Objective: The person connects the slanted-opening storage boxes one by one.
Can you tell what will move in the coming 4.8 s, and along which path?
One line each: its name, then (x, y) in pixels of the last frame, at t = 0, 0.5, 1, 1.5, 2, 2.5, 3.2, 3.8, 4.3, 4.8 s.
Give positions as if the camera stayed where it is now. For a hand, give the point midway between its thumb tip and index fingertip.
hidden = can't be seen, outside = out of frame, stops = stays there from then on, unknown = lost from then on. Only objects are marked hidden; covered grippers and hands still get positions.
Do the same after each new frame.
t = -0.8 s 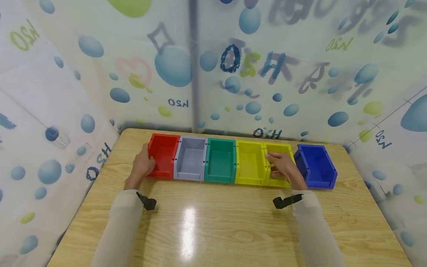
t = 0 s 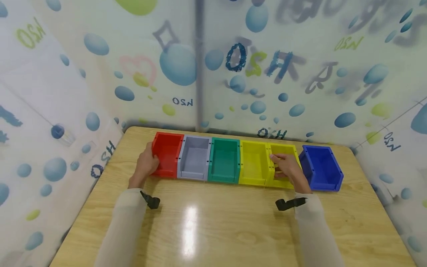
right hand: (268, 155) (297, 149) (329, 159) (331, 162) (332, 155) (332, 153) (332, 148) (305, 148) stops

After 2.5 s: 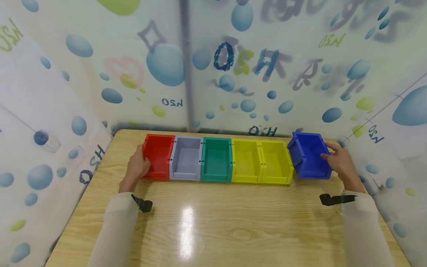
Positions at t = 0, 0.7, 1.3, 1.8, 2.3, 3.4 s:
right hand: (320, 148) (321, 143) (295, 144) (293, 144) (292, 145) (291, 148)

